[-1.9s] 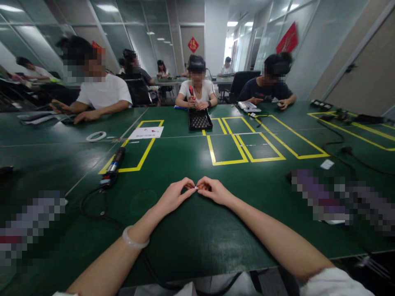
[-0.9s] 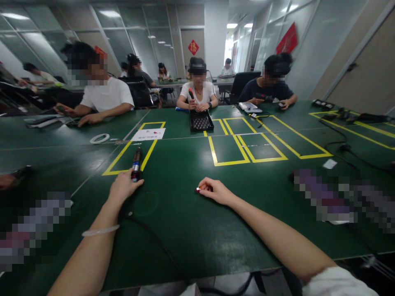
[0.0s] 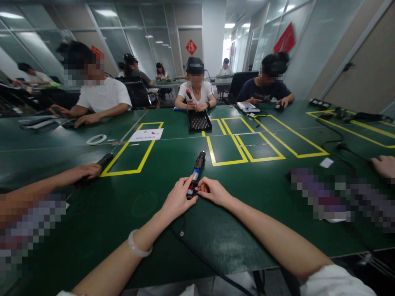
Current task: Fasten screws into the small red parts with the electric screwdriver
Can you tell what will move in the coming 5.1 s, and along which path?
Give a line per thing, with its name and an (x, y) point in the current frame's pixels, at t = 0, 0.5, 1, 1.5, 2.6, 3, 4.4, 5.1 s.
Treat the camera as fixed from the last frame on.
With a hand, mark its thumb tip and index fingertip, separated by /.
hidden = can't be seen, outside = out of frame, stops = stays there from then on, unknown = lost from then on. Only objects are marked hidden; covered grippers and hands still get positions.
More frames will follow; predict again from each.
black and blue corded electric screwdriver: (196, 174) (197, 173) (192, 170) (149, 161) (110, 165) (109, 169) stops
small red part with metal tip: (197, 189) (194, 189) hidden hidden (107, 173) (173, 181) (198, 192) (196, 189)
left hand: (196, 196)/(196, 175) (198, 192)/(195, 175) (191, 187)/(188, 171) (151, 172)/(144, 164) (115, 174)/(106, 176) (173, 175)/(175, 170) (198, 192)/(200, 188) (196, 191)/(198, 190)

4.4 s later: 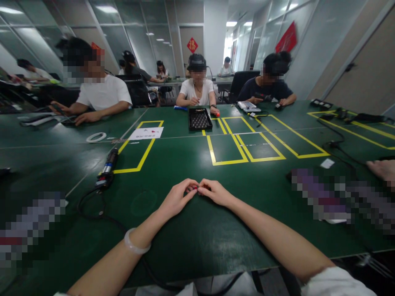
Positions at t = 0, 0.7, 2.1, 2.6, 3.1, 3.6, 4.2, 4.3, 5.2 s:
black and blue corded electric screwdriver: (108, 168) (108, 168) (123, 165) (175, 169) (196, 175) (196, 174) (179, 163) (172, 162) (105, 166)
left hand: (197, 191)/(200, 187) (196, 190)/(198, 189) (131, 179)/(121, 174) (176, 188)/(172, 173) (194, 196)/(193, 180) (197, 194)/(193, 179) (178, 178)/(174, 166) (171, 175)/(167, 164) (111, 174)/(102, 176)

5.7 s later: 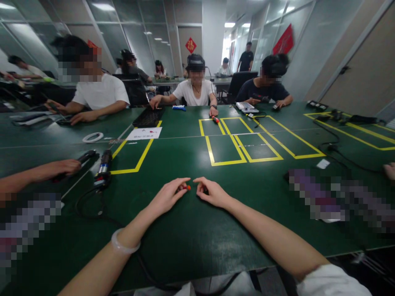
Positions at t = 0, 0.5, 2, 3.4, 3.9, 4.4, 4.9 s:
black and blue corded electric screwdriver: (104, 169) (104, 169) (104, 169) hidden (183, 167) (197, 170) (196, 169)
small red part with metal tip: (189, 187) (195, 192) (194, 193) (194, 191) (197, 184) stops
left hand: (186, 189)/(191, 181) (192, 194)/(196, 184) (194, 194)/(195, 192) unknown
right hand: (198, 194)/(193, 185) (196, 199)/(194, 194) (195, 198)/(195, 192) (195, 193)/(195, 190) (200, 187)/(200, 183) (202, 187)/(201, 184) (203, 187)/(197, 187)

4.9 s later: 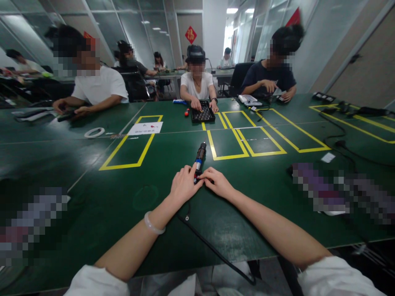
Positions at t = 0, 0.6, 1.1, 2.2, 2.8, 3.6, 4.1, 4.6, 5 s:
black and blue corded electric screwdriver: (199, 163) (174, 155) (115, 158) (112, 160) stops
small red part with metal tip: (198, 179) hidden hidden (145, 160) (200, 182) stops
left hand: (201, 179)/(198, 164) (176, 169)/(170, 157) (124, 167)/(112, 164) (146, 164)/(145, 162) (200, 182)/(202, 175) (200, 185)/(201, 181) (197, 180)/(199, 180) unknown

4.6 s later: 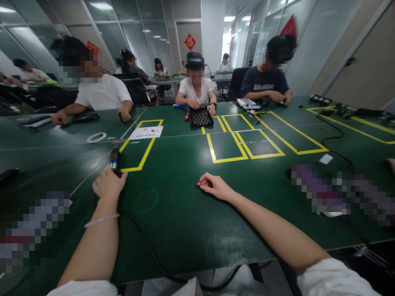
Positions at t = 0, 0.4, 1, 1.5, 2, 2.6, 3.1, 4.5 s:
black and blue corded electric screwdriver: (114, 164) (114, 164) (167, 163) (198, 170) (198, 170) (197, 169) (185, 163) (113, 163)
small red part with metal tip: (199, 185) (198, 185) (198, 184) (200, 184) (199, 184) (197, 185) hidden (113, 173)

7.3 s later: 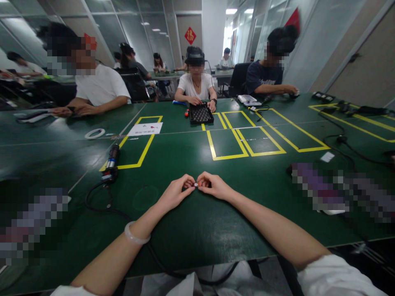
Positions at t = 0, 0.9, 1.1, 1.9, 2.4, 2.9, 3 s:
black and blue corded electric screwdriver: (112, 163) (112, 163) (112, 163) (112, 163) (112, 161) (127, 161) (139, 160)
left hand: (195, 188)/(196, 185) (194, 184)/(196, 189) (193, 183)/(196, 190) (190, 181)/(191, 181) (123, 173)/(106, 170) (138, 174)/(128, 169) (149, 175)/(139, 167)

